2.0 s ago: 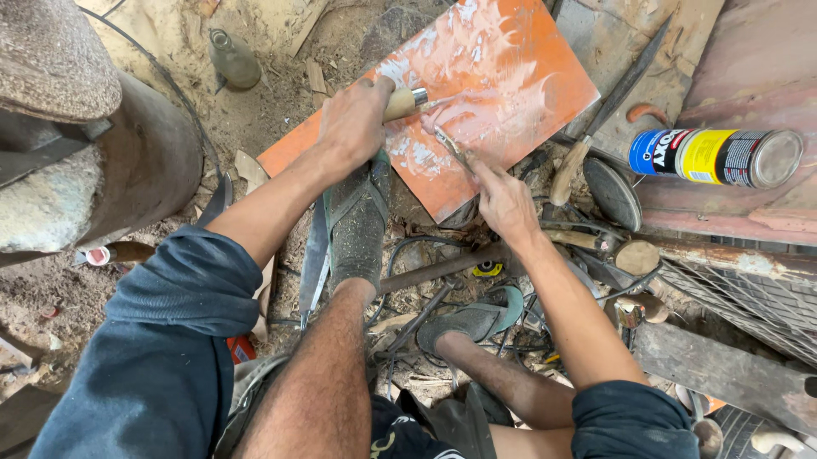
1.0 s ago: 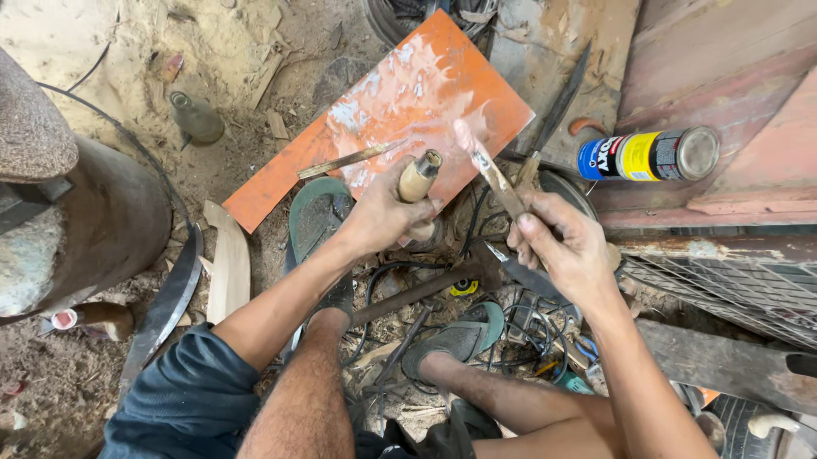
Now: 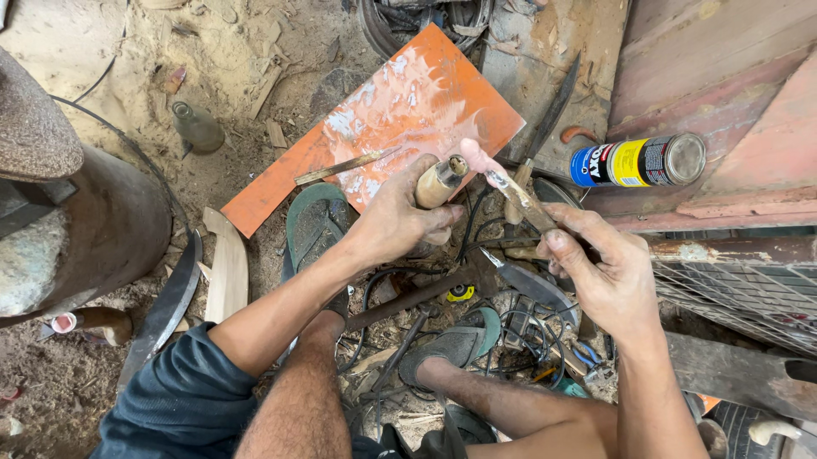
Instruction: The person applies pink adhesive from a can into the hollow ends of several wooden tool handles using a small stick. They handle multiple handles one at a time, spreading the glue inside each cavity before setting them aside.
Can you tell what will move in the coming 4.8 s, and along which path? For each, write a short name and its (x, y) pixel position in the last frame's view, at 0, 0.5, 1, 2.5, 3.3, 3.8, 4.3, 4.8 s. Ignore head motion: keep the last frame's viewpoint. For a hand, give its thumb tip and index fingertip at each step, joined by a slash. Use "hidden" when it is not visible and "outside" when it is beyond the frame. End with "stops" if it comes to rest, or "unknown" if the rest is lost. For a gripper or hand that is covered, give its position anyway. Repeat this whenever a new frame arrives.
wooden tool handle with metal ferrule: (435, 186) (449, 199) (446, 204) (444, 210) (437, 207) (437, 208) (387, 163) (318, 151)
flat glue applicator stick: (520, 198) (516, 198) (524, 217) (534, 213) (511, 224) (521, 220) (524, 191) (459, 170)
left hand: (460, 214)/(452, 187) (479, 230)/(476, 173) (480, 229)/(473, 185) (479, 235)/(472, 199) (468, 229)/(458, 198) (461, 228)/(448, 203) (423, 178)/(406, 151) (352, 165)/(337, 146)
right hand: (551, 235)/(546, 211) (552, 243)/(559, 215) (579, 272)/(583, 242) (587, 270)/(586, 236) (557, 286)/(561, 249) (576, 275)/(574, 242) (567, 248)/(561, 213) (473, 199)/(470, 180)

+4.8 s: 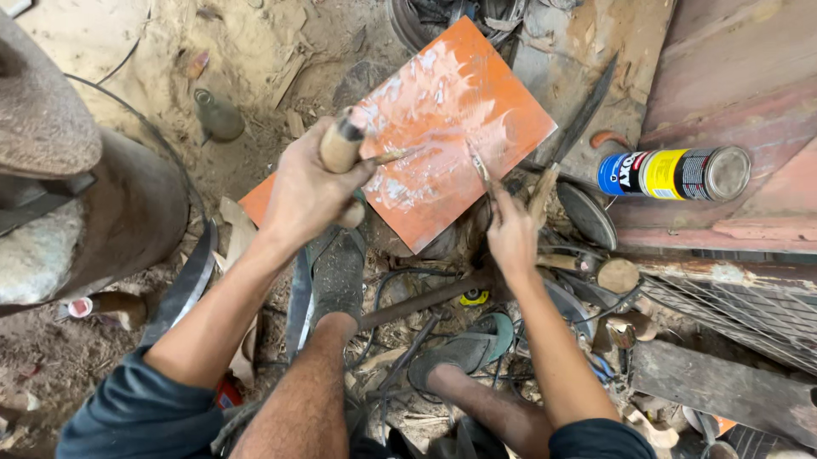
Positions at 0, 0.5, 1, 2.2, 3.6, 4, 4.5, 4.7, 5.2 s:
wooden tool handle with metal ferrule: (340, 150) (331, 146) (360, 155) (341, 134) (349, 132) (355, 136) (383, 138) (433, 179) (492, 247)
flat glue applicator stick: (483, 173) (434, 214) (480, 185) (474, 173) (423, 192) (440, 174) (516, 178) (553, 212) (589, 279)
left hand: (373, 167)/(359, 146) (348, 171)/(345, 140) (369, 168)/(359, 154) (355, 157)/(346, 121) (359, 158)/(355, 129) (362, 157)/(356, 128) (405, 165)/(393, 138) (460, 210)/(453, 169) (538, 289)/(535, 239)
right hand: (496, 204)/(494, 185) (446, 232)/(445, 216) (486, 206)/(489, 188) (470, 196)/(475, 176) (450, 214)/(441, 201) (452, 197)/(450, 185) (531, 224)/(528, 202) (577, 270)/(580, 240) (616, 336)/(634, 311)

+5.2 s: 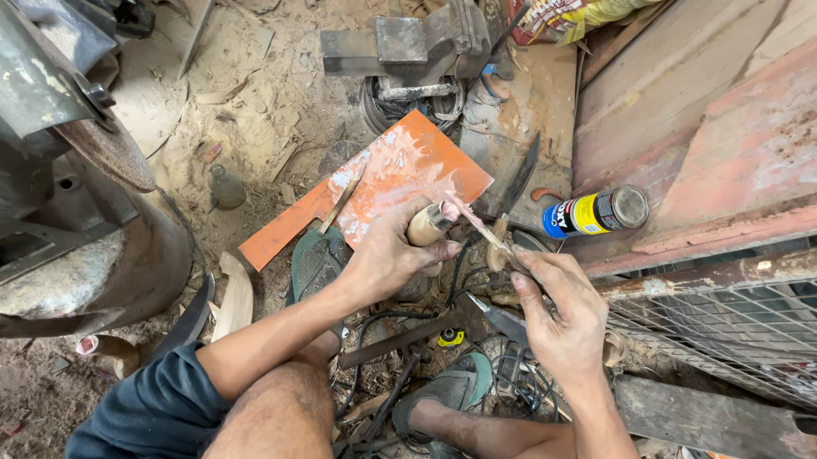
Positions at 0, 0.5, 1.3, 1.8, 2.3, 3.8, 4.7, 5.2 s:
wooden tool handle with metal ferrule: (426, 226) (420, 221) (415, 225) (407, 222) (411, 214) (366, 208) (70, 350) (26, 367)
flat glue applicator stick: (492, 238) (485, 242) (472, 249) (470, 243) hidden (468, 228) (421, 214) (418, 238)
left hand: (460, 250)/(456, 219) (453, 243)/(441, 219) (448, 241)/(437, 214) (439, 240)/(425, 204) (427, 234)/(414, 201) (398, 217)/(381, 203) (115, 351)/(87, 339) (45, 372)/(15, 346)
right hand: (519, 278)/(522, 254) (522, 288)/(522, 261) (503, 290)/(495, 265) (509, 298)/(511, 265) unknown

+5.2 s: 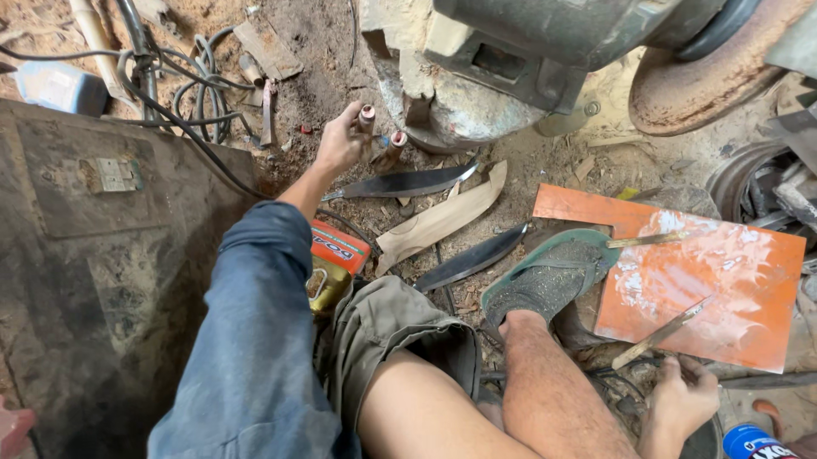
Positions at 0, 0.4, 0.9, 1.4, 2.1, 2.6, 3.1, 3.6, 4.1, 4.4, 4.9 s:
wooden tool handle with metal ferrule: (364, 125) (371, 119) (379, 129) (393, 136) stops
flat glue applicator stick: (659, 335) (659, 335) (659, 335) (659, 335) (693, 352) (652, 334) (662, 331) (662, 334) (661, 338) (666, 331) (655, 328)
thin pointed mixing stick: (648, 240) (648, 240) (648, 240) (648, 240) (673, 248) (643, 300) (648, 300) (654, 300) (658, 299) stops
left hand: (363, 135)/(368, 102) (368, 127)/(380, 95) (391, 141)/(395, 125) (357, 164)/(346, 131) (650, 262)/(658, 246) (643, 299)/(635, 296) (643, 300)/(642, 296) (652, 304)/(648, 298) (652, 300)/(654, 298) (650, 297)/(657, 297) (651, 295)/(668, 301)
right hand: (669, 362)/(677, 361) (658, 384)/(664, 383) (654, 402)/(657, 396) (659, 397)/(661, 395) (679, 373)/(695, 369) (638, 372)/(663, 355) (655, 370)/(677, 354) (654, 374)/(676, 356) (653, 373)/(669, 358) (657, 375)/(679, 355) (649, 369)/(660, 355)

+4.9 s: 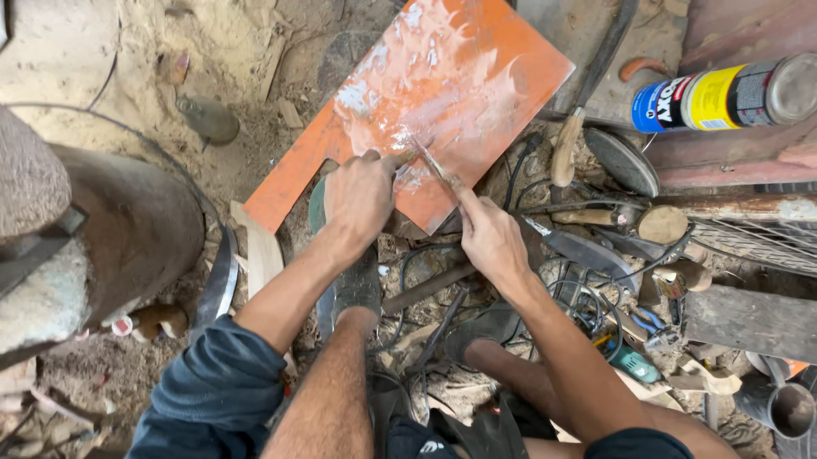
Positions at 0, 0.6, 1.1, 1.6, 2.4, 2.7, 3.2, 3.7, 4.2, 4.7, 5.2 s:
flat glue applicator stick: (439, 172) (449, 173) (438, 172) (441, 171) (447, 178) (440, 200) (474, 196) (468, 185) (439, 185) (439, 178) (431, 180)
thin pointed mixing stick: (398, 162) (405, 160) (400, 163) (400, 167) (387, 153) (379, 166) (427, 214) (424, 195) (400, 190) (397, 185) (394, 179)
left hand: (381, 178)/(401, 159) (382, 184)/(398, 164) (378, 190)/(388, 176) (383, 197)/(389, 182) (368, 192)/(374, 180) (375, 189)/(379, 181) (420, 232)/(419, 222) (423, 241)/(412, 209) (387, 210)/(397, 219) (383, 204)/(396, 211) (376, 200)/(379, 207)
right hand: (467, 211)/(460, 192) (464, 205)/(459, 182) (459, 208)/(452, 182) (465, 208)/(457, 185) (463, 209)/(459, 188) (444, 212)/(444, 204) (454, 210)/(448, 213) (478, 209)/(482, 185) (459, 222)/(449, 197) (458, 212)/(450, 189) (459, 209)/(448, 182)

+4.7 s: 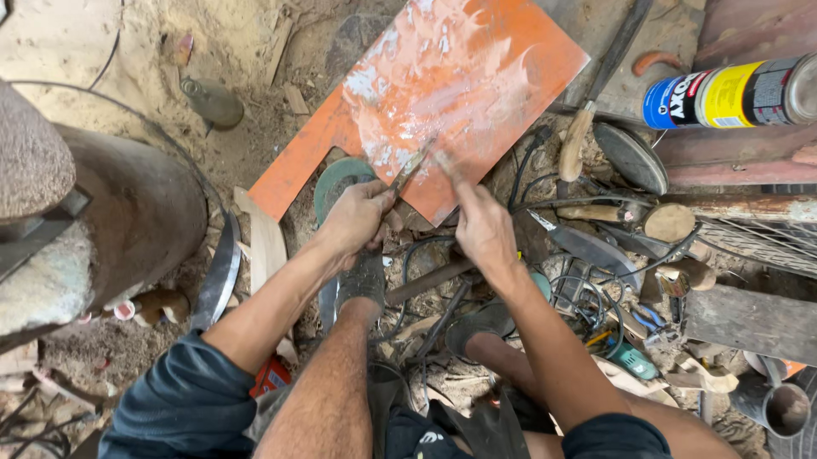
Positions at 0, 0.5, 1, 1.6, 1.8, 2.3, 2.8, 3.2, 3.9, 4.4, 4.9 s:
flat glue applicator stick: (447, 168) (438, 170) (460, 156) (454, 163) (457, 159) (448, 167) (459, 157) (456, 158) (455, 162) (438, 176) (448, 173)
left hand: (390, 193)/(402, 201) (383, 189)/(385, 197) (376, 188)/(379, 186) (364, 197)/(375, 180) (365, 195)/(374, 181) (364, 195)/(370, 177) (364, 193)/(373, 179) (369, 196)/(377, 183) (370, 201)/(377, 186) (366, 211)/(372, 194) (352, 221)/(367, 197)
right hand: (465, 203)/(458, 180) (467, 200)/(456, 173) (478, 190)/(467, 161) (476, 192)/(462, 168) (478, 194)/(468, 168) (474, 200)/(459, 172) (477, 191)/(463, 161) (474, 192)/(466, 166) (473, 189)/(463, 173) (470, 198)/(461, 188) (470, 207)/(464, 183)

